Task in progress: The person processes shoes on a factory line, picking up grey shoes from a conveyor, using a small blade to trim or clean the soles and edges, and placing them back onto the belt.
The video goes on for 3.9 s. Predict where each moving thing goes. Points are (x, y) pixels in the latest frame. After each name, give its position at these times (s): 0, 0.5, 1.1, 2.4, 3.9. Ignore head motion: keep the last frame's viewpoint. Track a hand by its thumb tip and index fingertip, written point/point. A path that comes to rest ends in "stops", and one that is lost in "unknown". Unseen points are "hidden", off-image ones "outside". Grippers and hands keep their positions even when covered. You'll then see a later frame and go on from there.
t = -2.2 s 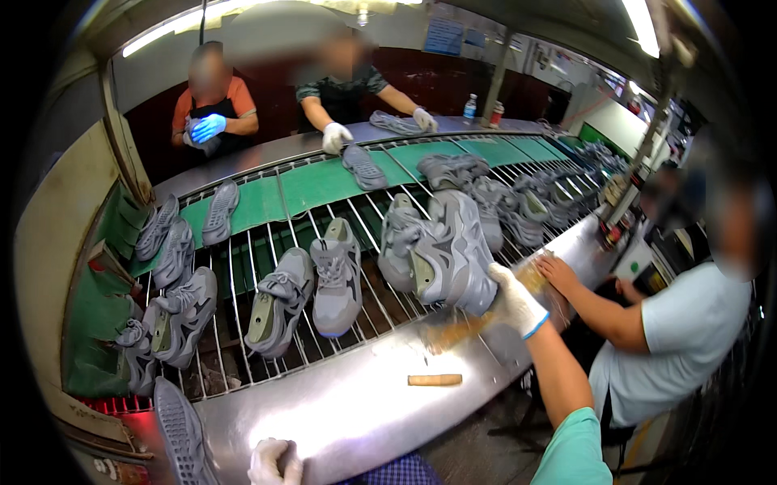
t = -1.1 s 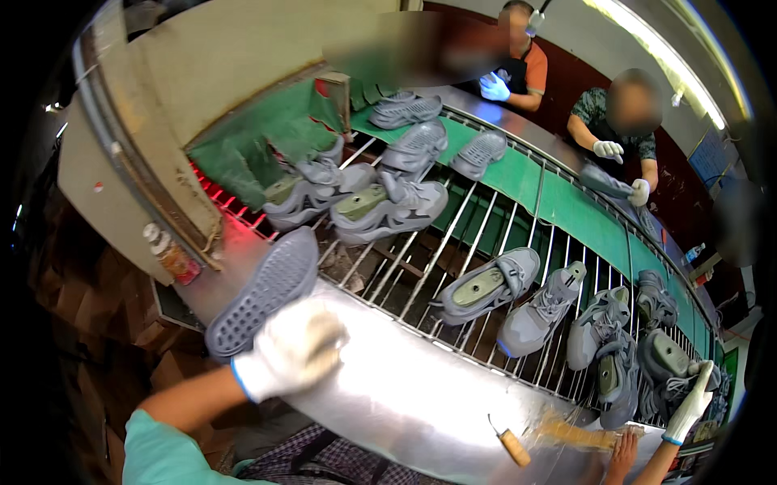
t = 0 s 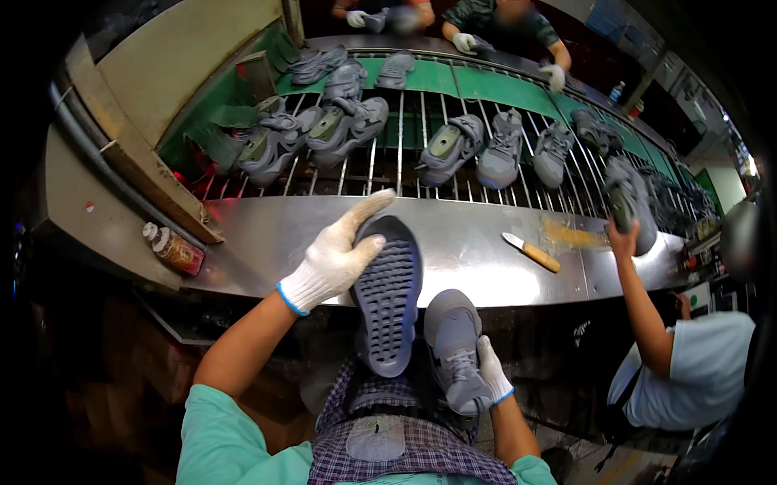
grey rubber sole: (387, 295) (430, 332) (420, 331) (467, 314) (385, 324)
grey laced shoe upper: (458, 352) (463, 375) (446, 384) (468, 375) (433, 350)
left hand: (376, 242)/(381, 197) (430, 305)/(455, 276) (442, 358)/(456, 290) (447, 341)/(465, 302) (450, 256)/(462, 251)
right hand: (482, 333)/(458, 335) (495, 342)/(454, 339) (463, 355)/(439, 352) (511, 344)/(472, 326) (473, 292)/(432, 278)

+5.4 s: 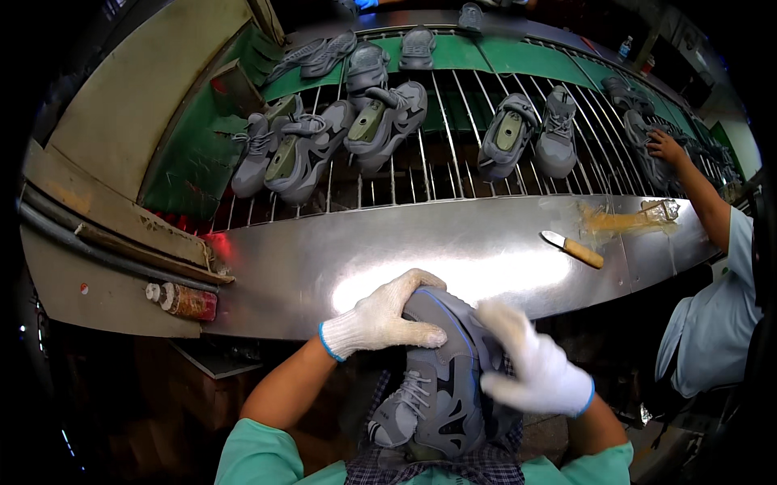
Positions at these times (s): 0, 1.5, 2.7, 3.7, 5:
grey rubber sole: (486, 352) (480, 398) (500, 425) (494, 384) (473, 394)
grey laced shoe upper: (437, 376) (426, 392) (438, 419) (454, 383) (453, 354)
left hand: (441, 341)/(434, 287) (457, 294)/(432, 299) (440, 310)/(447, 283) (443, 404)/(454, 347) (449, 419)/(430, 391)
right hand: (488, 364)/(477, 313) (465, 363)/(460, 313) (453, 338)/(457, 316) (484, 364)/(469, 314) (458, 422)/(488, 370)

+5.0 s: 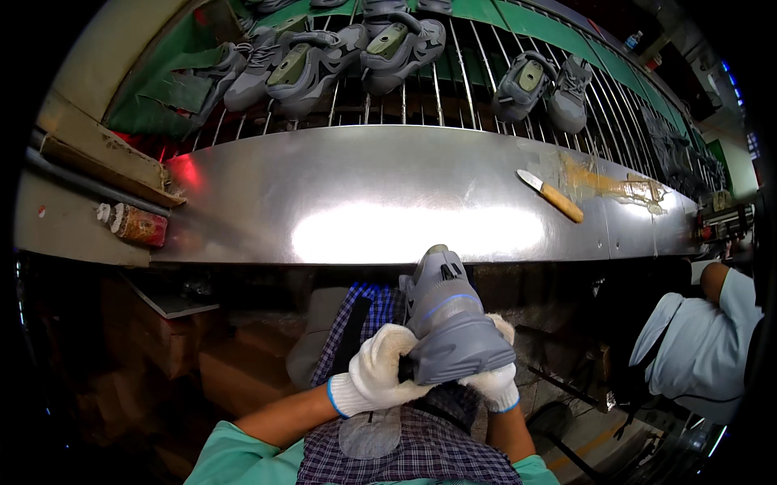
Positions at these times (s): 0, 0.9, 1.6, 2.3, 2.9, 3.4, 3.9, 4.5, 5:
grey rubber sole: (463, 352) (518, 306) (473, 40) (443, 99) (423, 139) (401, 134) (414, 157) (456, 171) (536, 52)
grey laced shoe upper: (442, 303) (455, 264) (400, 129) (390, 166) (381, 196) (390, 196) (390, 190) (408, 192) (597, 58)
left hand: (433, 380)/(416, 344) (412, 340)/(419, 209) (417, 116)/(332, 25) (429, 219)/(437, 119) (435, 255)/(463, 218) (431, 259)/(455, 225) (419, 260)/(442, 223) (376, 214)/(418, 154) outside/(368, 16)
right hand: (444, 384)/(479, 325) (453, 301)/(459, 260) (456, 37)/outside (501, 147)/(529, 102) (459, 186)/(475, 153) (406, 145)/(432, 151) (373, 130)/(405, 131) (491, 212)/(444, 195) (620, 28)/(633, 29)

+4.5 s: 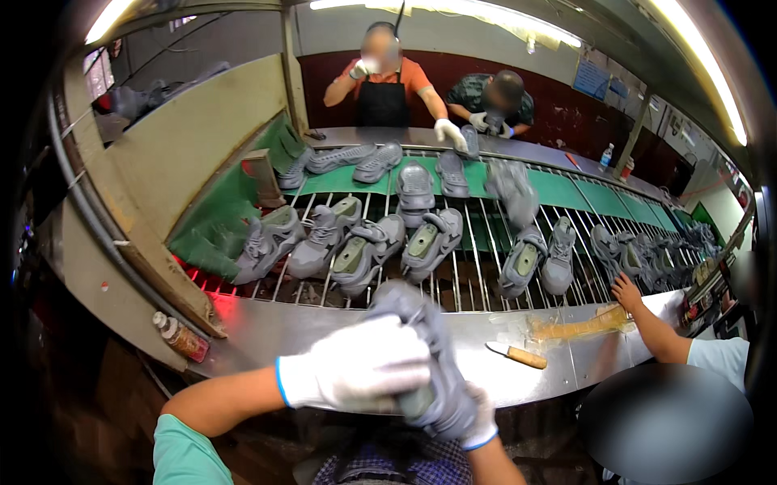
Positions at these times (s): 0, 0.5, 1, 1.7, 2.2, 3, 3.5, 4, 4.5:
grey rubber sole: (447, 360) (509, 246) (538, 171) hidden hidden hidden hidden hidden hidden
grey laced shoe upper: (415, 358) (571, 198) (571, 198) (571, 198) (571, 198) hidden hidden hidden hidden
grey rubber sole: (415, 187) (415, 187) (410, 177) (396, 335) (398, 338) (395, 362) (381, 365) (386, 369) (393, 432)
grey rubber sole: (414, 212) (414, 212) (412, 212) (237, 344) stops
grey laced shoe upper: (522, 263) (522, 263) (522, 263) (522, 263) (522, 263) (534, 265) (583, 333) (470, 450) (433, 475)
left hand: (394, 396)/(419, 366) (387, 183)/(381, 201) (393, 171)/(407, 179) (219, 337)/(215, 322) (344, 393)/(330, 364) (359, 411)/(354, 386) (355, 378)/(342, 349) (393, 300)/(403, 297) (406, 443)/(418, 403)
right hand: (476, 380)/(442, 369) (578, 189)/(590, 179) (419, 179)/(426, 175) (411, 349)/(434, 328) (564, 293)/(589, 287) (547, 281)/(547, 271) (586, 343)/(552, 324) (488, 438)/(447, 437) (460, 462)/(424, 458)

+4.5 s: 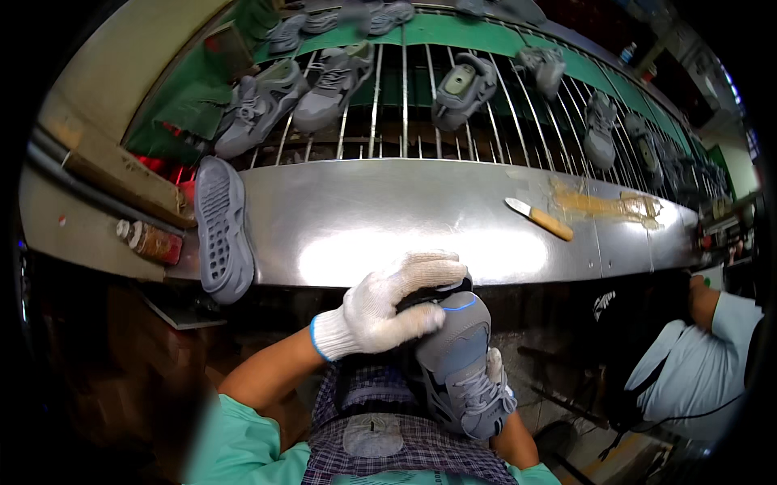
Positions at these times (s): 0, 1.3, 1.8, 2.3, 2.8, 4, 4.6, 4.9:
grey rubber sole: (419, 309) (438, 337) (462, 348) (474, 322) (425, 311) (428, 326) (433, 342) (429, 341)
grey laced shoe upper: (463, 364) (482, 362) (494, 368) (496, 357) (371, 342) (373, 351) (371, 353) (366, 350)
left hand: (438, 323)/(451, 265) (462, 315)/(518, 288) (471, 341)/(521, 306) (461, 364)/(466, 289) (347, 232)/(373, 233) (403, 248)/(399, 245) (404, 235)/(386, 246) (405, 238)/(386, 250)
right hand: (492, 347)/(449, 342) (477, 299)/(482, 279) (517, 325)/(499, 308) (526, 347)/(486, 328) (431, 415)/(432, 363) (424, 346)/(433, 273) (418, 310)/(416, 247) (425, 342)/(410, 291)

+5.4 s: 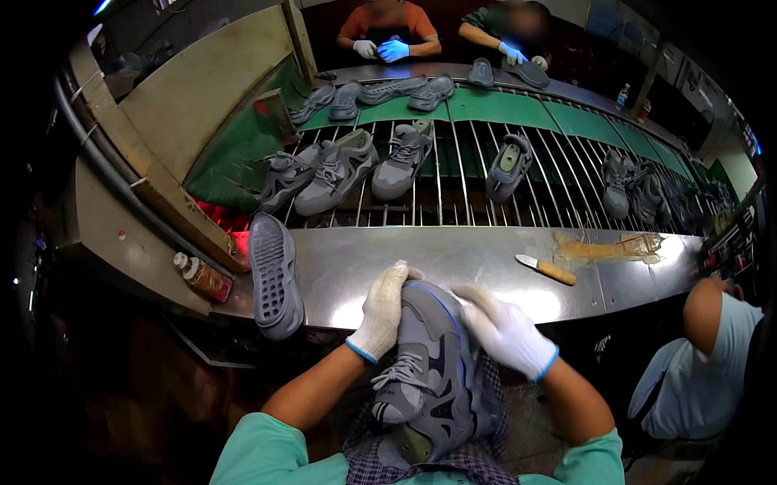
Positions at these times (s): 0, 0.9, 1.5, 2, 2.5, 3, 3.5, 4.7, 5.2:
grey rubber sole: (481, 370) (482, 379) (478, 372) (485, 395) (473, 408) (466, 398) (469, 413) (471, 229) (474, 235)
grey laced shoe upper: (430, 370) (436, 375) (439, 375) (421, 380) (465, 353) (458, 353) (462, 374) (459, 275) (451, 282)
small knife with wooden handle: (546, 269) (546, 269) (546, 269) (546, 269) (546, 269) (546, 269) (546, 269) (507, 258) (482, 260)
left hand: (400, 265)/(420, 278) (399, 283)/(417, 266) (446, 396)/(446, 338) (417, 375)/(420, 338) (458, 437)/(456, 383) (463, 427)/(449, 375) (437, 427)/(427, 389) (448, 302)/(430, 239) (435, 307)/(430, 238)
right hand: (467, 309)/(462, 289) (436, 358)/(472, 247) (499, 345)/(477, 331) (512, 382)/(505, 361) (471, 438)/(486, 381) (466, 430)/(481, 369) (466, 420)/(479, 367) (510, 262)/(521, 254) (485, 272)/(500, 263)

